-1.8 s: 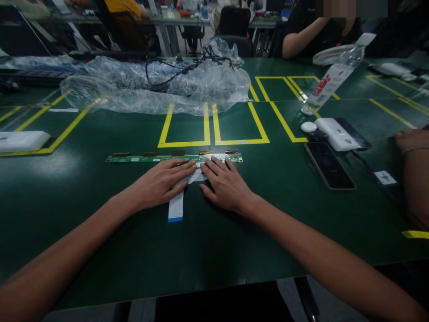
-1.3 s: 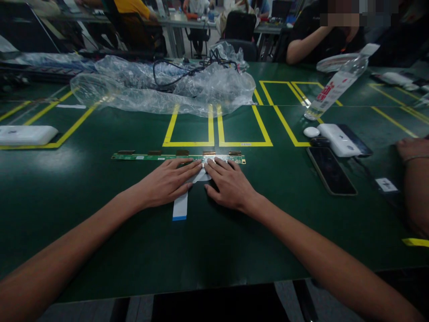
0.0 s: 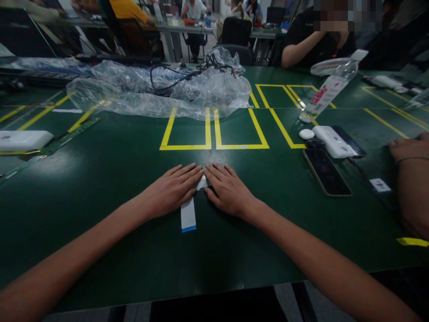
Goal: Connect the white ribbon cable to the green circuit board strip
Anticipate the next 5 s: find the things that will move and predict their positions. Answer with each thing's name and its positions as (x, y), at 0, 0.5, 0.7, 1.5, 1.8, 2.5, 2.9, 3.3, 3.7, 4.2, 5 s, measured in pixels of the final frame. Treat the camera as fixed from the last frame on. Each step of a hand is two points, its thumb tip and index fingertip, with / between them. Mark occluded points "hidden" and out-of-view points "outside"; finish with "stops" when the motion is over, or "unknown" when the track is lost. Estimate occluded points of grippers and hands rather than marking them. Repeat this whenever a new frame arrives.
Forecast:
green circuit board strip: (48, 150) (47, 153) (63, 155) (177, 167) (170, 171) (173, 170) (172, 170) (96, 161) (47, 153) (37, 157) (56, 156)
white ribbon cable with blue tip: (188, 201) (185, 194) (185, 194) (188, 200) (187, 201) (185, 201) (187, 203) (142, 161) (92, 152) (184, 200) (184, 191)
left hand: (197, 191)/(206, 173) (102, 139)/(107, 135) unknown
right hand: (205, 189)/(202, 169) (202, 194)/(199, 173) (202, 193)/(200, 173) (203, 193)/(200, 172) (201, 193)/(198, 173) (202, 190)/(198, 168) (201, 190)/(198, 162) (204, 187)/(201, 160) (205, 188)/(202, 164) (205, 188)/(199, 171) (205, 190)/(201, 172)

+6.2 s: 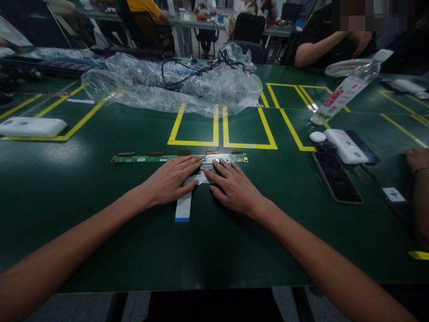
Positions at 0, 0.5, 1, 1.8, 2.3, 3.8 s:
green circuit board strip: (178, 157) (175, 158) (178, 159) (116, 150) hidden (92, 147)
white ribbon cable with blue tip: (186, 196) (188, 194) (190, 194) (156, 156) hidden (195, 194)
left hand: (198, 180)/(202, 161) (196, 183)/(205, 163) (197, 183)/(206, 167) (158, 147)/(158, 139) unknown
right hand: (209, 187)/(204, 169) (211, 183)/(205, 166) (211, 183)/(209, 165) (216, 179)/(212, 162) (216, 181)/(212, 167) (208, 190)/(207, 170)

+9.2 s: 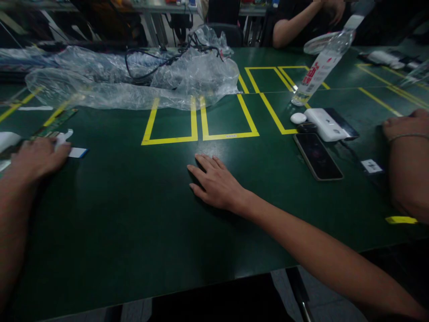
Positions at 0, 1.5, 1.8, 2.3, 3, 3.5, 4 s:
green circuit board strip: (32, 140) (23, 149) (36, 151) (147, 165) (149, 165) (66, 159) hidden
white ribbon cable with blue tip: (70, 148) (170, 189) (170, 189) (178, 196) (173, 197) (125, 153) hidden
left hand: (75, 145)/(58, 141) (73, 141)/(50, 141) (90, 142)/(74, 146) (178, 191)/(183, 166) (178, 191)/(186, 166) (123, 148)/(120, 137) unknown

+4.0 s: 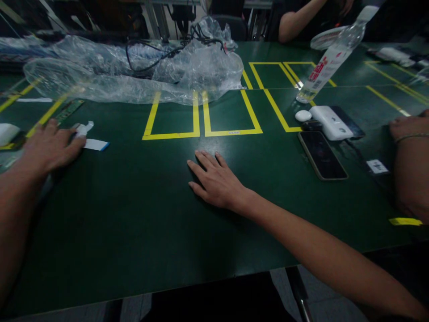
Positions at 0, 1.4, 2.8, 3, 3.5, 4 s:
green circuit board strip: hidden (24, 146) (155, 153) (155, 153) (63, 150) (36, 143)
white ribbon cable with blue tip: hidden (166, 185) (167, 186) (167, 186) (122, 148) (93, 142)

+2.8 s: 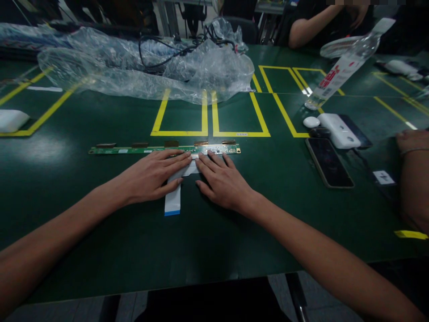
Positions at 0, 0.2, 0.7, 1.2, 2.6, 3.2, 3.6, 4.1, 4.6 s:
green circuit board strip: (165, 149) (165, 149) (73, 141) (46, 132) (38, 132) (136, 138) (161, 152) (128, 141) (40, 132)
white ribbon cable with blue tip: (174, 183) (175, 183) (130, 142) (102, 135) (179, 182) (178, 181) (179, 184) (165, 160) (89, 130)
left hand: (181, 180)/(193, 158) (181, 178)/(192, 160) (128, 136)/(125, 125) (105, 132)/(97, 123) (92, 127)/(76, 128) (167, 157)/(167, 139) (186, 181)/(194, 158) (165, 152)/(168, 138) (91, 127)/(78, 122)

